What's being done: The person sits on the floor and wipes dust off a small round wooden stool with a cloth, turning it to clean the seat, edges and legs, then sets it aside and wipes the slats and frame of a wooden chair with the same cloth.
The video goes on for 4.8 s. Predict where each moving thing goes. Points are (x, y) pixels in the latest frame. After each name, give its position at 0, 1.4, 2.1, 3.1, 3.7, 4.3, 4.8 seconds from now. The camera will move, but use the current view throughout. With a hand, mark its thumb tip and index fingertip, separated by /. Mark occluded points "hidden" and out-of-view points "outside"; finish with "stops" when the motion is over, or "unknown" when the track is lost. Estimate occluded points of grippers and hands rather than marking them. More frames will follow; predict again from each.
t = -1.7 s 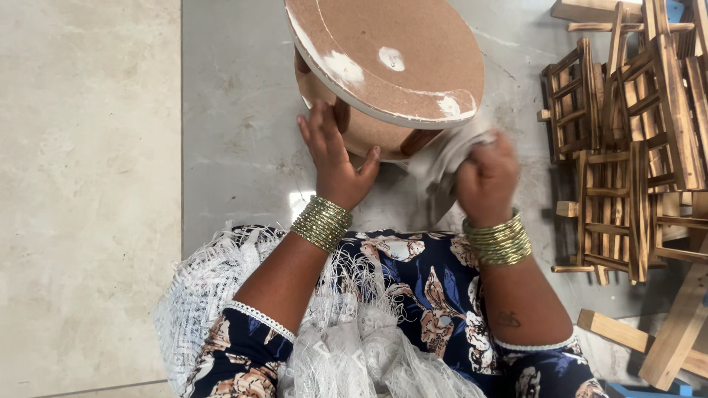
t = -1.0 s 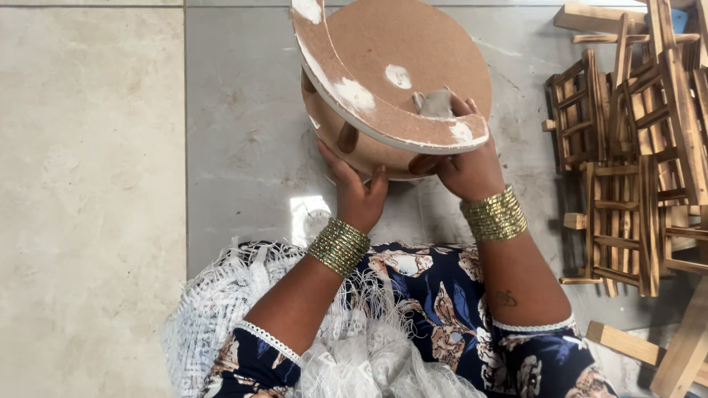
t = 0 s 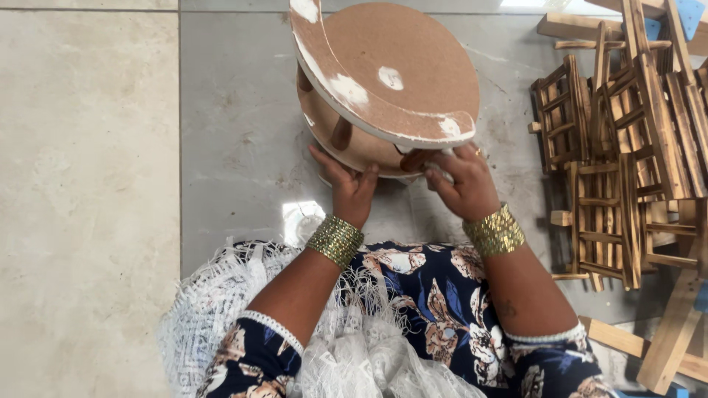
small round wooden stool with curved backrest: (387, 88) (383, 107) (368, 86) (375, 104) (373, 99) (368, 98) (360, 86)
grey wiping cloth: (442, 155) (412, 152) (400, 27) (434, 113) (334, 145) (314, 201) (336, 131)
left hand: (372, 166)/(312, 148) (318, 118)/(311, 96) (316, 97)/(299, 74) (312, 160)/(324, 148) (300, 150)/(297, 126) (244, 133)/(282, 104) (260, 128)/(279, 101)
right hand: (431, 172)/(427, 154) (408, 186)/(418, 145) (390, 32)/(401, 6) (425, 132)/(434, 104) (341, 146)/(346, 124) (317, 184)/(307, 179) (356, 138)/(354, 104)

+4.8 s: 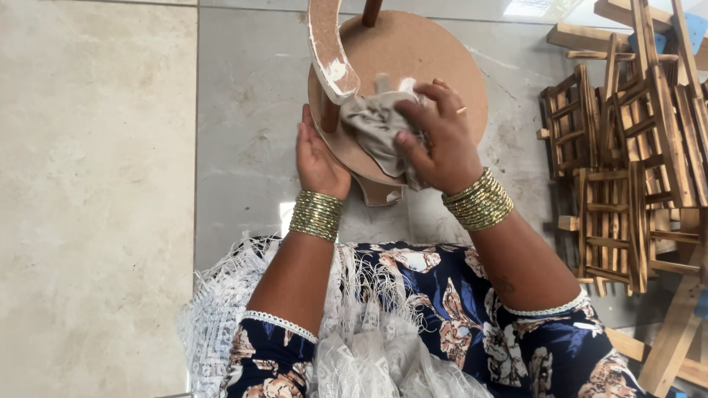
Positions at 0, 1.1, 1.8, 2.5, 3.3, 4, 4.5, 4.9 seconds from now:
small round wooden stool with curved backrest: (396, 88) (397, 94) (395, 93) (399, 104) (396, 100) (395, 97) (400, 98) (399, 101)
grey wiping cloth: (378, 130) (387, 142) (420, 31) (432, 185) (388, 110) (364, 170) (365, 164) (407, 158)
left hand: (299, 125)/(315, 100) (323, 135)/(308, 120) (330, 134)/(308, 118) (332, 145)/(310, 126) (330, 139)/(310, 123) (324, 141)/(307, 121) (323, 145)/(310, 125) (328, 145)/(312, 126)
right hand: (398, 138)/(397, 105) (397, 168)/(381, 144) (430, 34)/(433, 15) (437, 184)/(432, 165) (372, 102)/(381, 64) (352, 136)/(349, 126) (336, 114)/(318, 105) (424, 188)/(419, 167)

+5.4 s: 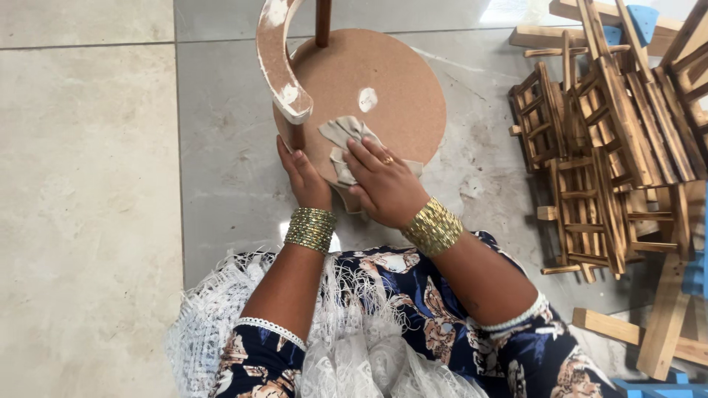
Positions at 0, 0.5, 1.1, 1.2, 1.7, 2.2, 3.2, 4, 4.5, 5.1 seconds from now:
grey wiping cloth: (348, 147) (395, 136) (323, 139) (330, 142) (403, 179) (464, 103) (338, 58) (426, 115) (407, 166) (397, 173)
left hand: (295, 152)/(279, 138) (296, 146)/(278, 132) (295, 153)/(284, 138) (296, 165)/(323, 152) (394, 196)/(396, 178) (368, 184)/(316, 157) (343, 165)/(294, 149) (335, 161)/(290, 144) (331, 162)/(289, 150) (338, 163)/(293, 148)
right hand: (358, 191)/(352, 155) (376, 70)/(391, 42) (314, 166)/(306, 119) (336, 188)/(326, 140) (406, 220)/(411, 184) (464, 120)/(489, 106) (335, 72)/(331, 47) (434, 125)/(431, 108) (413, 168)/(443, 152) (422, 152)/(444, 138)

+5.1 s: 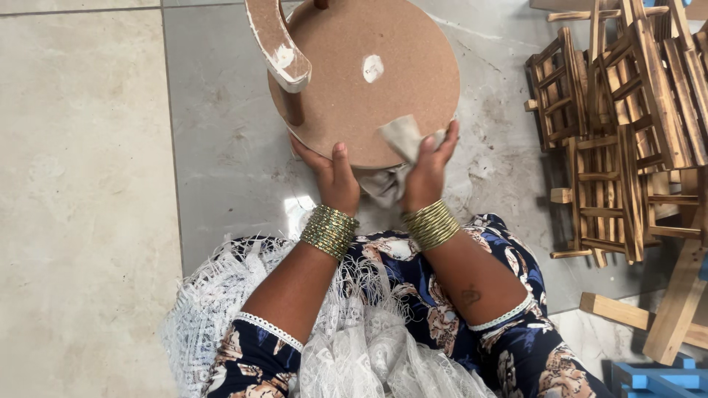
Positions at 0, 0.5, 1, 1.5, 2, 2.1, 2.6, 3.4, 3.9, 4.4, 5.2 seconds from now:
small round wooden stool with curved backrest: (366, 77) (366, 78) (366, 77) (361, 75) (356, 74) (354, 72) (346, 77) (357, 80) (353, 76) (341, 79) (356, 72)
grey wiping cloth: (403, 157) (393, 165) (430, 131) (380, 124) (353, 89) (350, 104) (356, 107) (333, 149) (274, 87) (354, 98) (322, 93)
left hand: (339, 147)/(291, 131) (336, 148)/(290, 134) (348, 154)/(297, 137) (302, 133)/(273, 110) (291, 132)/(268, 109) (291, 133)/(269, 109) (295, 135)/(271, 112) (284, 134)/(267, 108) (311, 117)/(277, 94) (284, 135)/(266, 110) (287, 133)/(269, 110)
right hand: (430, 135)/(455, 119) (411, 148)/(444, 138) (446, 109)/(471, 92) (360, 167)/(352, 126) (303, 112)/(293, 89) (315, 144)/(303, 110) (368, 122)/(389, 76) (343, 187)/(321, 164) (266, 131)/(253, 95) (378, 119)/(407, 71) (343, 93)/(321, 70)

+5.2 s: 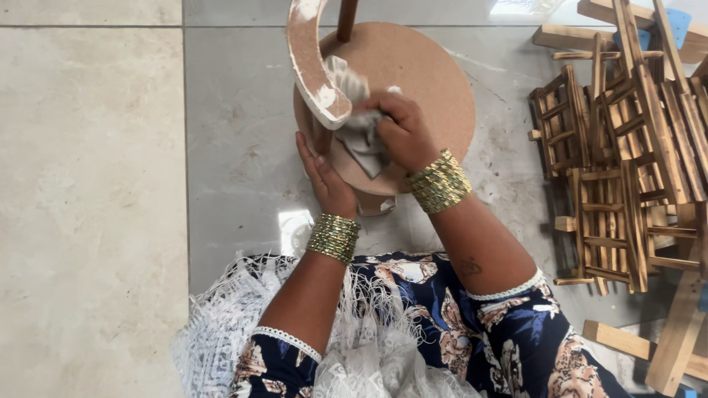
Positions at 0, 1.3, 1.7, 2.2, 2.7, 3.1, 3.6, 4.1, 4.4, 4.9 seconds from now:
grey wiping cloth: (357, 122) (471, 143) (470, 145) (467, 137) (408, 163) (426, 152) (422, 181) (394, 187) (444, 148) (396, 191)
left hand: (319, 158)/(300, 135) (378, 151)/(363, 129) (386, 151)/(376, 129) unknown
right hand: (378, 123)/(357, 100) (470, 158)/(491, 136) (462, 167)/(478, 140) (473, 155)/(488, 125) (413, 178)/(410, 144) (429, 166)/(430, 132) (430, 172)/(421, 155) (394, 227)/(374, 222) (449, 172)/(439, 160) (401, 231)/(381, 222)

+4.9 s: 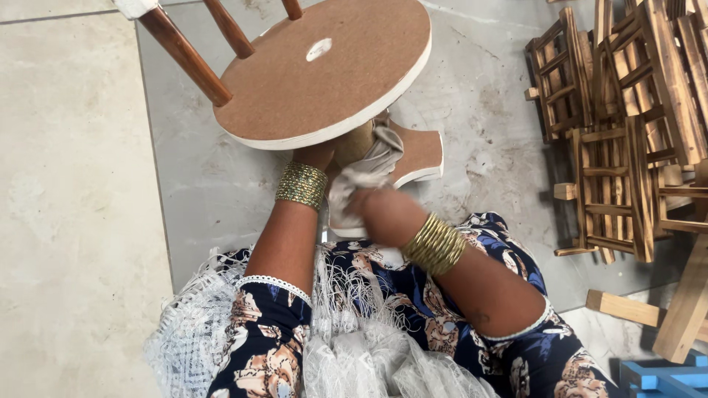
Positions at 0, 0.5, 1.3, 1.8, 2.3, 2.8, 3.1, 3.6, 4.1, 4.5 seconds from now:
grey wiping cloth: (365, 175) (389, 145) hidden hidden (395, 187) (380, 198) (372, 205) (466, 146) (373, 156) (327, 74)
right hand: (374, 218)/(352, 210) (390, 175)/(392, 167) (361, 138)/(359, 112) (386, 114)/(388, 94) (341, 197)/(339, 187) (337, 208)/(329, 182) (362, 188)/(354, 165) (471, 146)/(497, 112) (355, 197)/(343, 146) (283, 118)/(265, 79)

